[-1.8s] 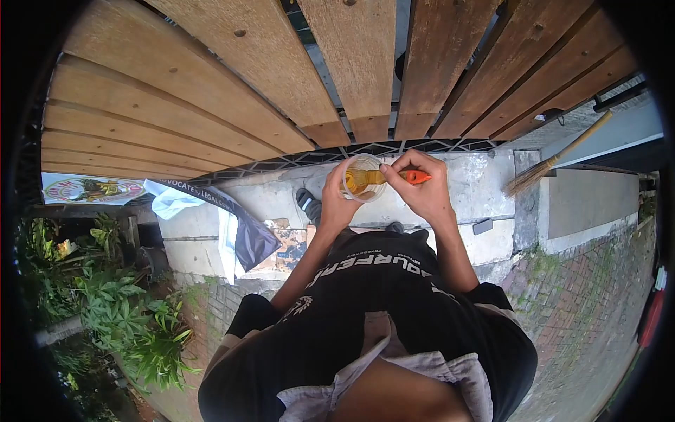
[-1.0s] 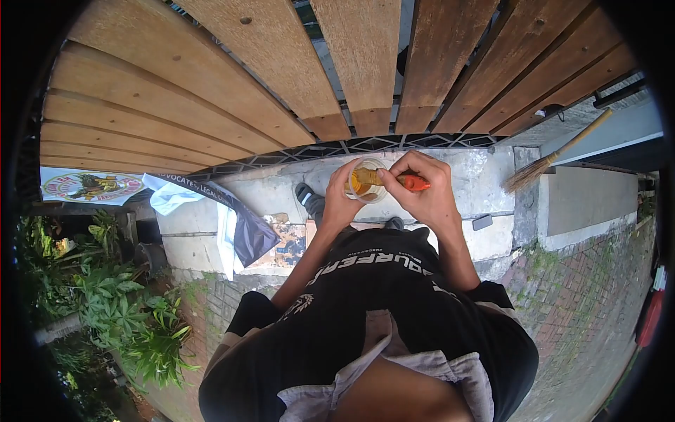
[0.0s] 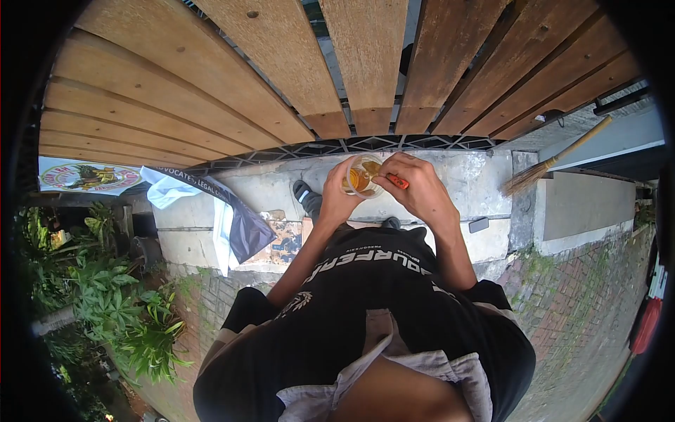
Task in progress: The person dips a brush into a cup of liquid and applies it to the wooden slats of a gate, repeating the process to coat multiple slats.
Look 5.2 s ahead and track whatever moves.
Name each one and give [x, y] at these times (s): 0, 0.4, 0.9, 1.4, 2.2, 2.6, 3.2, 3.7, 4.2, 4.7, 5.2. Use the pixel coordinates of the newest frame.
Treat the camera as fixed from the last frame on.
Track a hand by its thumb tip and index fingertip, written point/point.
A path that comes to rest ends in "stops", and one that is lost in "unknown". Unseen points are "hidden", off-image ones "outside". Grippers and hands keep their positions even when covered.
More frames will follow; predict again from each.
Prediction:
clear plastic cup: [363, 176] [358, 172] [348, 165] [345, 161] [317, 152] [309, 143] [300, 134] [302, 140] [303, 136] [302, 142] [319, 138]
paintbrush with orange-tipped handle: [384, 176] [378, 183] [375, 177] [396, 157] [455, 128] [446, 132] [460, 111] [453, 99] [457, 99] [461, 92] [444, 117]
left hand: [370, 191]/[357, 159] [371, 192]/[355, 157] [365, 183]/[344, 149] [364, 179]/[340, 146] [335, 167]/[313, 140] [326, 162]/[310, 134] [317, 152]/[300, 123] [318, 157]/[303, 131] [320, 153]/[304, 128] [322, 156]/[300, 131] [337, 156]/[317, 128]
right hand: [379, 180]/[385, 174] [376, 190]/[372, 178] [371, 187]/[376, 180] [411, 150]/[408, 153] [466, 129]/[463, 133] [454, 135]/[450, 138] [472, 117]/[467, 119] [449, 104]/[454, 106] [452, 97]/[458, 99] [455, 95]/[461, 98] [439, 118]/[443, 121]

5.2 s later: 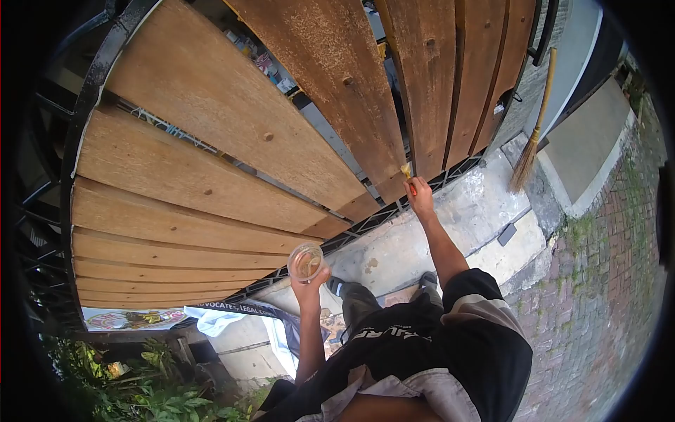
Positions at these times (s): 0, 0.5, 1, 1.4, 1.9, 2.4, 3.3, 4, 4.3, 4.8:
clear plastic cup: [307, 263] [297, 284] [300, 279] [292, 286] [287, 264] [284, 258] [289, 274] [290, 269] [293, 266] [303, 259]
paintbrush with orange-tipped handle: [409, 178] [412, 165] [398, 179] [400, 185] [382, 178] [396, 190] [412, 181] [395, 183] [398, 183] [381, 190]
left hand: [327, 271]/[303, 254] [318, 290]/[294, 277] [322, 288]/[293, 271] [313, 293]/[285, 278] [304, 273]/[283, 255] [298, 268]/[282, 251] [307, 282]/[285, 265] [309, 276]/[288, 261] [312, 272]/[292, 257] [323, 267]/[304, 251]
right hand: [405, 182]/[410, 182] [421, 160]/[417, 163] [396, 182]/[400, 183] [405, 176]/[403, 182] [382, 180]/[386, 179] [395, 186]/[399, 192] [414, 178]/[414, 184] [394, 183]/[397, 188] [394, 183]/[399, 187] [379, 201]/[382, 197]

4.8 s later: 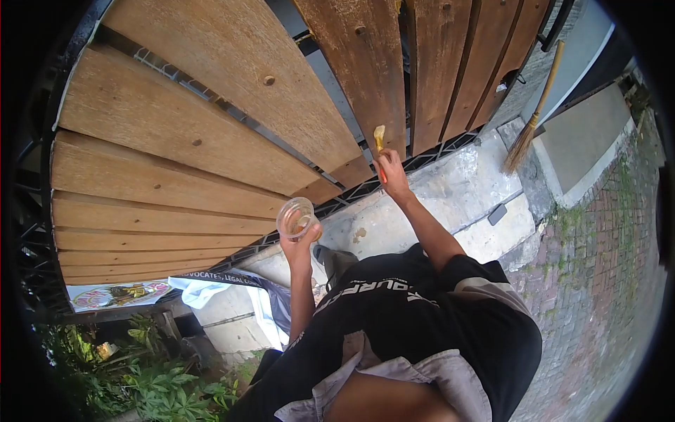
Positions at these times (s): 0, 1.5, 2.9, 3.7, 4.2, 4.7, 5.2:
clear plastic cup: [296, 218] [291, 225] [295, 217] [294, 220] [289, 227] [299, 279] [266, 260]
paintbrush with orange-tipped handle: [380, 152] outside [352, 24] [332, 28] [352, 60] [369, 87] [364, 125]
left hand: [318, 227]/[297, 211] [313, 230]/[290, 218] [318, 225]/[289, 207] [317, 225]/[289, 211] [315, 232]/[284, 220] [322, 279]/[291, 272] [287, 264]/[260, 251]
right hand: [377, 163]/[381, 158] outside [358, 30]/[362, 22] [343, 47]/[350, 39] [364, 76]/[371, 73] [371, 94]/[378, 95] [366, 125]/[375, 129]

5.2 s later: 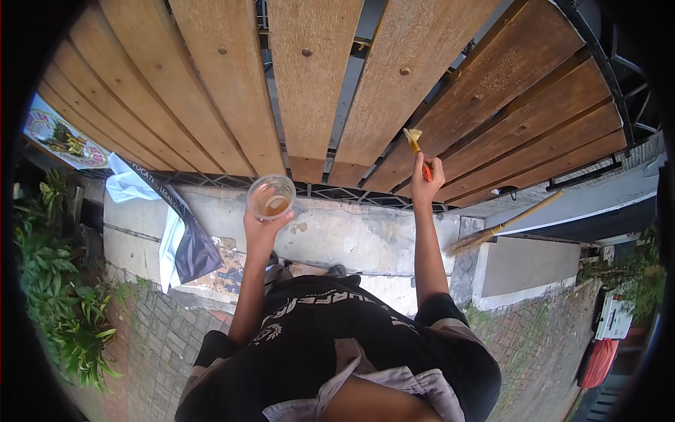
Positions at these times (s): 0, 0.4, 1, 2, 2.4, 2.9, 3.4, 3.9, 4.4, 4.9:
clear plastic cup: [271, 197] [237, 193] [231, 187] [212, 190] [199, 180] [215, 175] [234, 208] [247, 214] [246, 216] [241, 214]
paintbrush with orange-tipped handle: [419, 152] [426, 140] [452, 130] [318, 240] [321, 223] [361, 200] [368, 185] stops
left hand: [292, 214]/[269, 185] [255, 209]/[236, 183] [247, 200]/[231, 177] [225, 203]/[213, 182] [212, 195]/[203, 171] [227, 186]/[215, 163] [249, 209]/[225, 197] [264, 214]/[235, 207] [262, 215]/[234, 208] [255, 214]/[229, 205]
right hand: [421, 154]/[423, 160] [425, 137]/[431, 142] [448, 131]/[451, 135] [317, 230]/[320, 236] [323, 214]/[335, 211] [361, 195]/[379, 179] [365, 183]/[378, 162] [362, 180]/[377, 157] stops

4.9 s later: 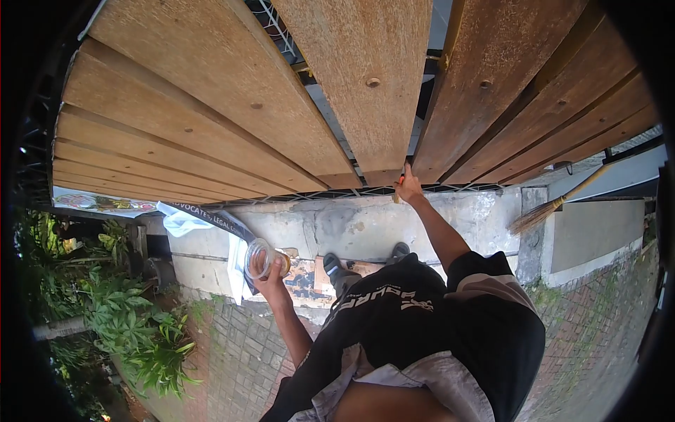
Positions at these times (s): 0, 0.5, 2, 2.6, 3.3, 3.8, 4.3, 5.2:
clear plastic cup: [266, 261] [261, 257] [227, 237] [221, 245] [206, 244] [215, 261] [221, 260] [222, 256]
paintbrush with orange-tipped handle: [399, 187] [401, 200] [282, 144] outside [204, 251] [189, 282] [201, 272] [207, 266]
left hand: [277, 261]/[255, 253] [276, 258]/[256, 247] [238, 252]/[228, 230] [232, 257]/[219, 236] [217, 258]/[198, 231] [226, 274]/[204, 246] [233, 273]/[210, 243] [233, 267]/[211, 239]
right hand: [394, 184]/[406, 161] [397, 197]/[410, 175] [282, 137]/[291, 132] outside [190, 253]/[193, 249] [187, 280]/[186, 274] [197, 267]/[198, 262] [203, 262]/[205, 256]

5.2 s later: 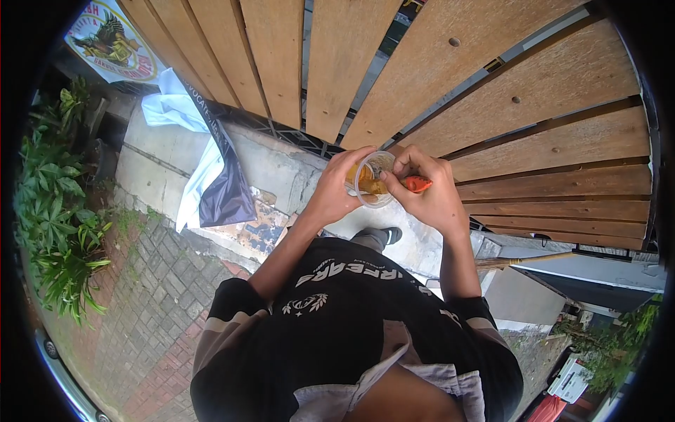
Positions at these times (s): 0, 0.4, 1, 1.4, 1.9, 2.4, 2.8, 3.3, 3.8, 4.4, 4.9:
clear plastic cup: [372, 178] [367, 173] [379, 164] [373, 161] [369, 161] [375, 156] [384, 153] [428, 150] [536, 162] [583, 143] [524, 158]
paintbrush with orange-tipped handle: [391, 185] [408, 178] [434, 175] [439, 170] [459, 162] [445, 167] [436, 171] [476, 183] [572, 198] [638, 164] [638, 165]
left hand: [376, 199]/[374, 150] [370, 196]/[368, 150] [384, 190]/[377, 143] [380, 185]/[372, 140] [376, 186]/[366, 141] [381, 180]/[373, 135] [387, 176]/[383, 131] [432, 180]/[433, 133] [537, 191]/[539, 146] [587, 175]/[580, 127] [532, 186]/[519, 136]
right hand: [388, 177]/[401, 172] [424, 161]/[428, 168] [462, 166]/[457, 169] [467, 163]/[461, 167] [491, 160]/[484, 162] [477, 164]/[471, 168] [467, 170]/[463, 175] [504, 187]/[498, 190] [588, 211]/[584, 212] [646, 183]/[643, 184] [645, 184]/[644, 186]

